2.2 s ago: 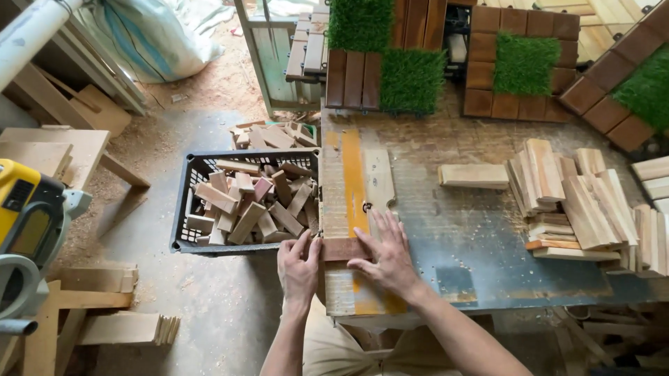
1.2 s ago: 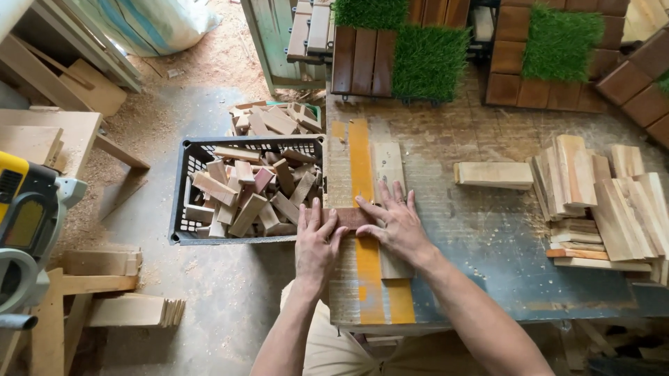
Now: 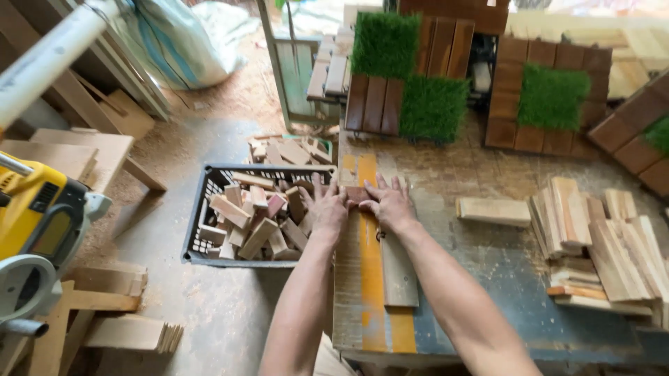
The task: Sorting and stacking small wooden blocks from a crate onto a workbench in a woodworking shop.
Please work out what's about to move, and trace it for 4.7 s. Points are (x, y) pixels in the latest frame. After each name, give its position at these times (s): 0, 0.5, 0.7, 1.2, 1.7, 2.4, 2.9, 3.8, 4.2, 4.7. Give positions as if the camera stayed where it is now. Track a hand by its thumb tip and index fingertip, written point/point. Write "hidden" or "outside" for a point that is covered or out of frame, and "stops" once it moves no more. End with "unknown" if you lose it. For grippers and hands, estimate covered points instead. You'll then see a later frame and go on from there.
reddish-brown wooden block: (352, 195) (346, 240) (354, 289) (353, 292) (356, 249) (357, 227) (355, 209) (336, 242) (336, 289) (329, 308)
left hand: (351, 202)/(345, 188) (359, 246)/(344, 235) (348, 281)/(325, 265) (357, 312)/(343, 281) (356, 259)/(347, 241) (356, 237)/(348, 221) (357, 218)/(349, 202) (353, 248)/(336, 234) (313, 292)/(306, 262) (283, 306)/(284, 291)
right hand: (361, 203)/(363, 182) (378, 262)/(380, 235) (365, 312)/(369, 288) (368, 304)/(367, 281) (365, 261)/(368, 244) (366, 238)/(367, 218) (366, 218)/(367, 200) (369, 265)/(369, 234) (363, 307)/(347, 306) (363, 300)/(338, 315)

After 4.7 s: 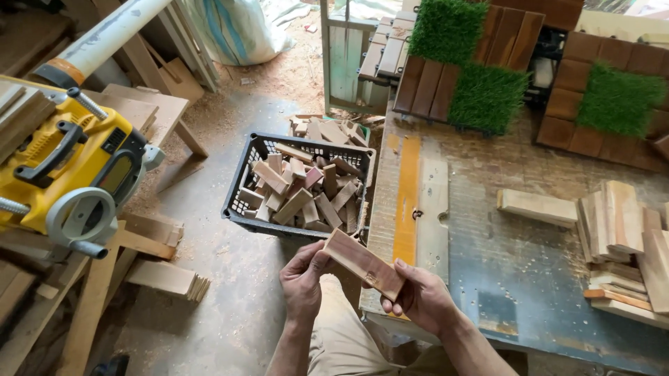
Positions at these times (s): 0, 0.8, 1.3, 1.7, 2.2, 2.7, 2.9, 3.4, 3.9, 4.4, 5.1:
reddish-brown wooden block: (364, 264) (338, 293) (318, 193) (342, 211) stops
pale wooden block: (538, 205) (538, 205) (538, 205) (538, 205) (538, 205) (500, 207) (427, 219) (374, 252) (383, 251) (385, 230) (387, 210)
left hand: (322, 256)/(324, 244) (308, 283)/(304, 266) (307, 205)/(289, 206) (345, 247)/(328, 234) (524, 233)/(496, 198) (478, 215)/(469, 190) (397, 228)/(389, 207) (346, 244)/(342, 243) (374, 256)/(361, 223) (384, 240)/(381, 224) (389, 217)/(386, 204)
right hand: (397, 262)/(370, 274) (357, 296)/(353, 283) (364, 292)/(357, 273) (431, 297)/(424, 282) (546, 225)/(580, 221) (516, 230)/(536, 219) (452, 243)/(462, 240) (402, 257)/(408, 239) (396, 269)/(397, 247) (398, 243)/(398, 230) (400, 224)/(400, 208)

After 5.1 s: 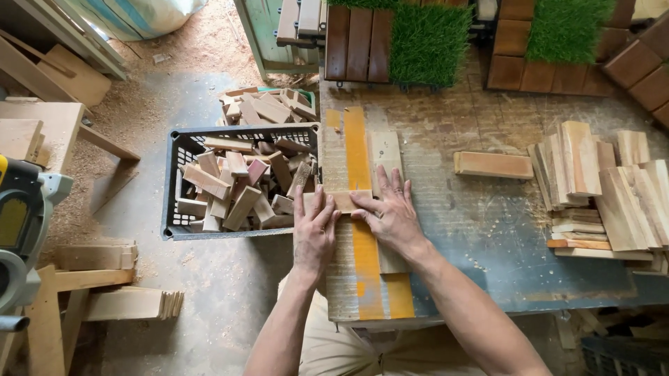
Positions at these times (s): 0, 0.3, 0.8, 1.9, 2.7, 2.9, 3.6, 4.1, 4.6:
pale wooden block: (337, 203) (337, 197) (340, 194) (341, 162) (328, 262) (328, 267) (341, 225) (342, 198) (342, 187)
left hand: (339, 211)/(334, 196) (340, 207)/(333, 192) (339, 203)/(334, 189) (335, 179)/(319, 149) (335, 271)/(318, 264) (329, 280)/(296, 259) (350, 243)/(335, 222) (347, 212)/(333, 191) (347, 201)/(333, 179)
right hand: (353, 215)/(351, 196) (353, 210)/(351, 192) (353, 207)/(351, 189) (356, 175)/(359, 155) (360, 296)/(358, 269) (360, 296)/(358, 273) (359, 244)/(359, 228) (354, 213)/(355, 196) (352, 201)/(354, 183)

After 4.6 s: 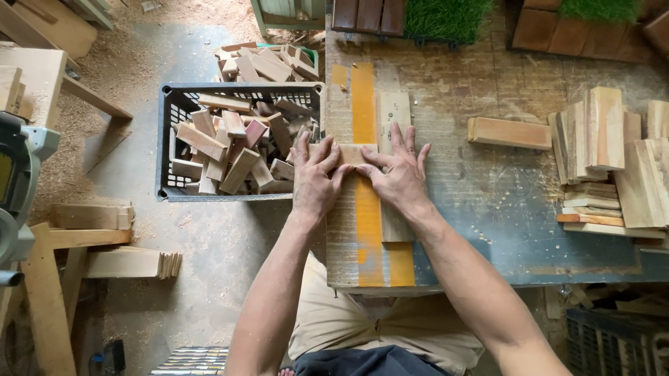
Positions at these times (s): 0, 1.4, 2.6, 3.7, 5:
pale wooden block: (346, 155) (351, 230) (252, 113) stops
pinkish-tan wooden block: (510, 132) (510, 132) (510, 132) (490, 165) (348, 215)
left hand: (353, 168)/(339, 144) (358, 245)/(375, 275) (279, 173)/(261, 169) (486, 207)/(468, 166) (354, 231)/(344, 207)
right hand: (359, 168)/(361, 149) (379, 238)/(370, 206) (442, 228)/(435, 208) (513, 188)/(532, 168) (364, 232)/(365, 202)

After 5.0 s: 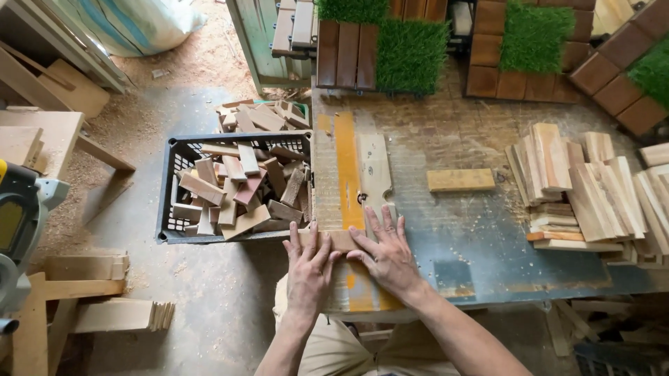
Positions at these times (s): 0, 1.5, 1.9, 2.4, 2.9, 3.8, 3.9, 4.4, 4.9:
pinkish-tan wooden block: (334, 241) (335, 159) (338, 137) (351, 186) (323, 270) (336, 200) (338, 195) (335, 179) (335, 154)
left hand: (340, 255)/(330, 234) (335, 172)/(325, 158) (327, 147)/(320, 124) (333, 195)/(332, 187) (318, 266)/(290, 249) (334, 216)/(327, 196) (336, 211)/(326, 193) (334, 196)/(324, 179) (331, 167)/(322, 151)
right hand: (350, 256)/(349, 228) (341, 170)/(342, 152) (355, 139)/(353, 121) (366, 226)/(369, 195) (346, 277)/(344, 251) (347, 216)/(343, 197) (343, 211)/(344, 196) (341, 194)/(341, 178) (340, 162)/(339, 151)

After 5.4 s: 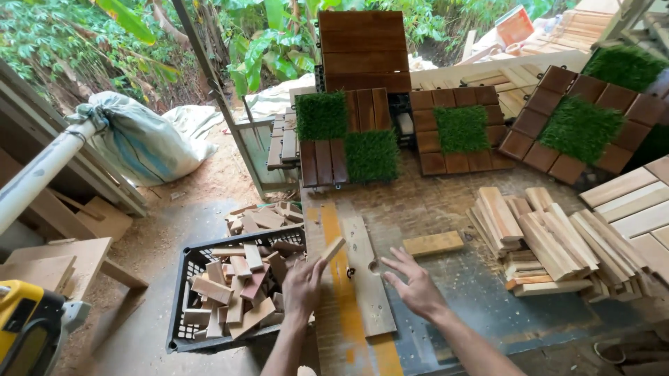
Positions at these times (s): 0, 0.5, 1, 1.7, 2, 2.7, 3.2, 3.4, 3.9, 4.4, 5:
pinkish-tan wooden block: (330, 253) (336, 357) (233, 291) hidden hidden hidden (264, 279) stops
bunch of light wooden slats: (555, 243) (555, 243) (555, 243) (555, 243) (555, 243) (557, 244) (471, 288) (463, 290) (464, 292) (463, 290) (451, 271)
left hand: (322, 263)/(320, 257) (334, 372)/(340, 361) (238, 310)/(243, 312) (514, 294)/(489, 262) (546, 310)/(506, 259) (519, 285)/(495, 254) (448, 280)/(430, 252) (453, 286)/(430, 259) (442, 321)/(424, 268) (451, 316)/(417, 274) (446, 278)/(423, 274)
right hand: (386, 275)/(381, 259) (360, 333)/(351, 322) (407, 322)/(400, 305) (563, 304)/(588, 293) (551, 300)/(590, 297) (541, 265)/(592, 252) (475, 326)/(488, 275) (473, 323)/(485, 265) (496, 320)/(495, 264) (493, 313)/(490, 266) (468, 271)/(473, 291)

